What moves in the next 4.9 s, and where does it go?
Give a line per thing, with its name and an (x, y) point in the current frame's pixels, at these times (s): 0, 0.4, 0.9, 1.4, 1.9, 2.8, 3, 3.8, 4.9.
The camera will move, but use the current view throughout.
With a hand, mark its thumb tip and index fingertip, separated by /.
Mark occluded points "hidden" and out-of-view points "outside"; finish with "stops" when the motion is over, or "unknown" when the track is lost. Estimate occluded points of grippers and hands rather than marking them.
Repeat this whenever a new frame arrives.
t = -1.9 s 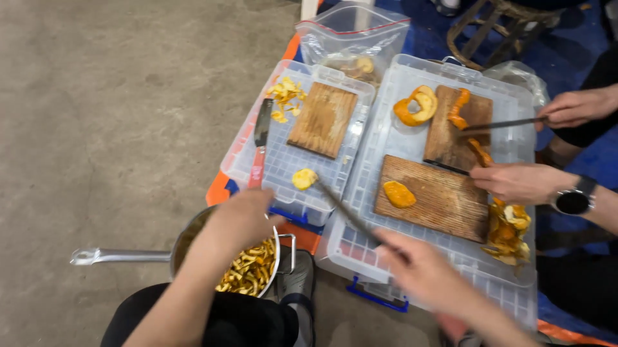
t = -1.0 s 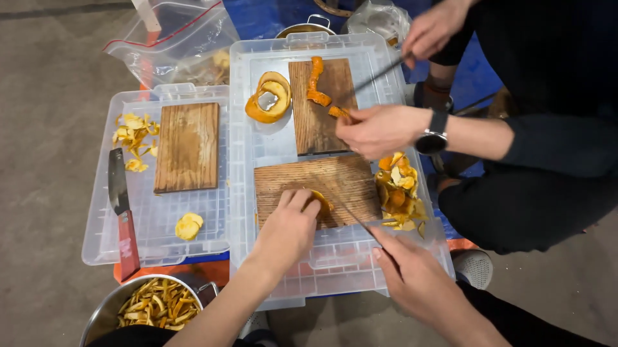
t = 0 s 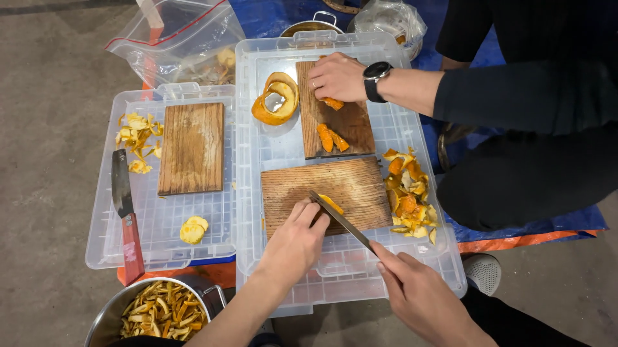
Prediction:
right hand: (384, 269)/(370, 239) (375, 268)/(366, 237) (386, 254)/(376, 235) (378, 265)/(364, 238) (378, 276)/(369, 246) (377, 264)/(364, 240) (378, 267)/(363, 240) (370, 267)/(360, 242) (379, 260)/(369, 239)

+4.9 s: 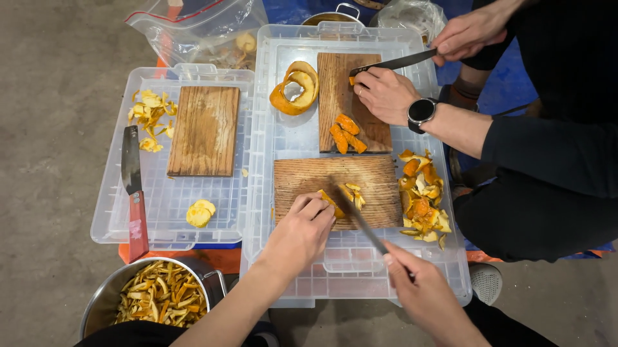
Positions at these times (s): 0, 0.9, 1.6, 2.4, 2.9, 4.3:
knife with red handle: (373, 237) (368, 247) (367, 240) (366, 235) (358, 241) (362, 235)
left hand: (332, 216)/(334, 208) (324, 217)/(326, 218) (329, 217)/(330, 211) (326, 214)/(322, 220) (322, 216)/(318, 223) (326, 217)/(322, 217)
right hand: (389, 259)/(379, 238) (384, 273)/(371, 244) (383, 254)/(368, 236) (378, 260)/(373, 234) (369, 266)/(361, 242) (370, 252)/(369, 233)

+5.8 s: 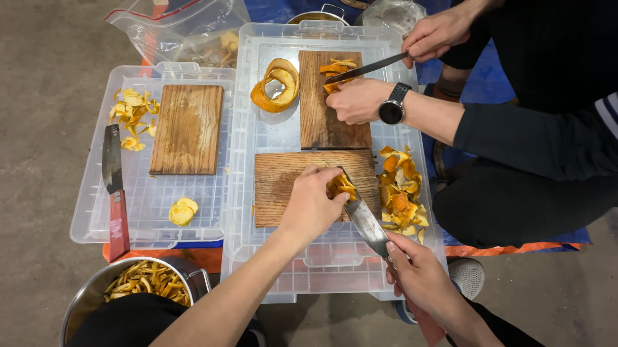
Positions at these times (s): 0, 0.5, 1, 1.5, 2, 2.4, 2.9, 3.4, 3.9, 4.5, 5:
knife with red handle: (379, 241) (384, 240) (386, 235) (390, 234) (407, 224) (400, 226) (399, 229) (381, 235) (382, 234) (400, 221) (374, 235)
left hand: (346, 195)/(343, 172) (343, 192)/(345, 178) (333, 191)/(336, 196) (319, 184)/(330, 178) (333, 182)/(335, 177) (326, 195)/(323, 181) (327, 194)/(326, 195) (324, 203)/(327, 201) (323, 206)/(325, 205) (329, 205)/(325, 207) (305, 183)/(306, 173)
right hand: (391, 243)/(372, 235) (396, 246)/(382, 235) (399, 245)/(386, 239) (403, 245)/(393, 233) (424, 242)/(413, 226) (418, 244)/(411, 228) (415, 246)/(411, 230) (394, 255)/(387, 240) (390, 254)/(386, 236) (408, 246)/(409, 229) (390, 250)/(372, 237)

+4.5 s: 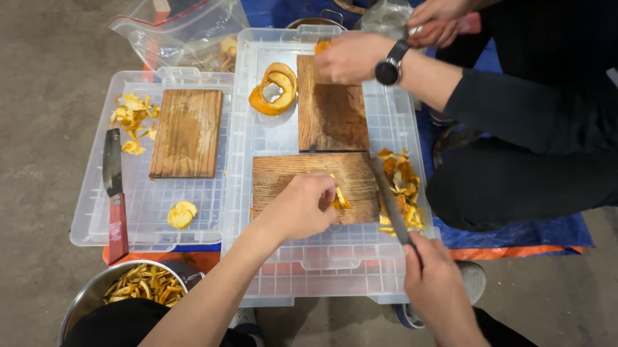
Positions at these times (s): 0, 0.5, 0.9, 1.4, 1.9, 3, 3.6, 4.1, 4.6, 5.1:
knife with red handle: (400, 226) (374, 239) (360, 248) (340, 252) (191, 337) (358, 240) (360, 240) (342, 242) (362, 237) (390, 193)
small orange peel piece: (340, 196) (334, 192) (327, 197) (308, 199) (124, 302) hidden hidden hidden hidden hidden
long spiral orange peel: (274, 90) (274, 90) (274, 90) (274, 90) (274, 90) (274, 90) (274, 90) (274, 90) (282, 131) (306, 154)
left hand: (329, 209)/(325, 211) (304, 188)/(306, 178) (333, 186)/(324, 179) (309, 190)/(306, 181) (118, 319)/(116, 306) (300, 166)/(289, 163) (289, 157)/(284, 143) (240, 149)/(244, 159) (284, 164)/(281, 155) (283, 113)/(283, 125)
right hand: (408, 251)/(409, 233) (390, 254)/(372, 241) (374, 256)/(353, 251) (354, 260)/(336, 249) (207, 346)/outside (371, 273)/(364, 252) (377, 276)/(369, 244) (350, 271)/(344, 250) (373, 267)/(366, 240) (396, 230)/(396, 201)

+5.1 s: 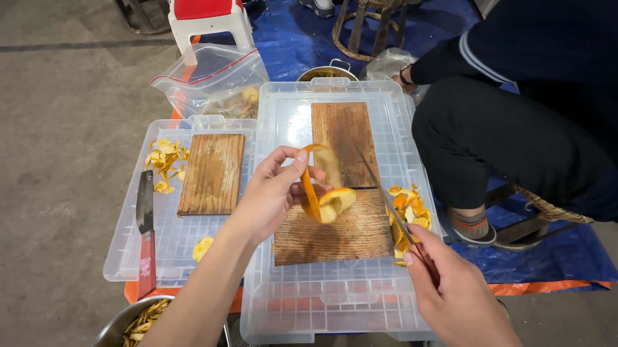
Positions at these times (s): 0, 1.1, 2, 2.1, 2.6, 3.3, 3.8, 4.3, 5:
knife with red handle: (401, 224) (415, 211) (405, 229) (398, 235) (365, 269) (352, 263) (351, 259) (372, 272) (355, 273)
long spiral orange peel: (322, 188) (367, 268) (332, 253) (328, 253) (321, 260) (325, 272) (323, 273) (319, 272) (307, 270)
left hand: (304, 155)/(304, 164) (358, 276)/(344, 281) (325, 213)/(331, 207) (314, 215)/(310, 207) (316, 221)/(305, 222) (314, 228)/(308, 238) (312, 230)/(310, 238) (320, 223)/(304, 228) (308, 227)/(303, 225)
right hand: (409, 259)/(407, 231) (387, 233)/(428, 201) (388, 243)/(405, 212) (384, 250)/(395, 224) (372, 297)/(365, 287) (355, 291)/(360, 281) (355, 284)/(357, 278) (380, 299)/(374, 285) (361, 301)/(358, 290)

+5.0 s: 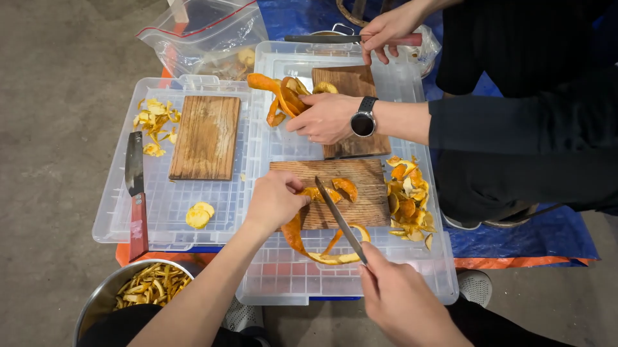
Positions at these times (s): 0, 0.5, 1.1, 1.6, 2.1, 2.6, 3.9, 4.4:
knife with red handle: (355, 245) (345, 242) (358, 257) (373, 240) (384, 226) (355, 239) (327, 231) (360, 237)
long spiral orange peel: (304, 241) (307, 242) (306, 242) (303, 239) (254, 235) (262, 240) (280, 250) (290, 247)
left hand: (308, 198)/(303, 195) (309, 199)/(304, 198) (306, 194)/(303, 192) (304, 201)/(311, 187) (299, 215)/(306, 200) (302, 188)/(296, 191) (296, 194)/(300, 199) (307, 198)/(310, 204)
right hand: (361, 271)/(357, 261) (348, 264)/(348, 256) (367, 286)/(363, 276) (382, 266)/(375, 267) (388, 252)/(377, 241) (360, 266)/(354, 260) (336, 262)/(336, 237) (361, 258)/(356, 247)

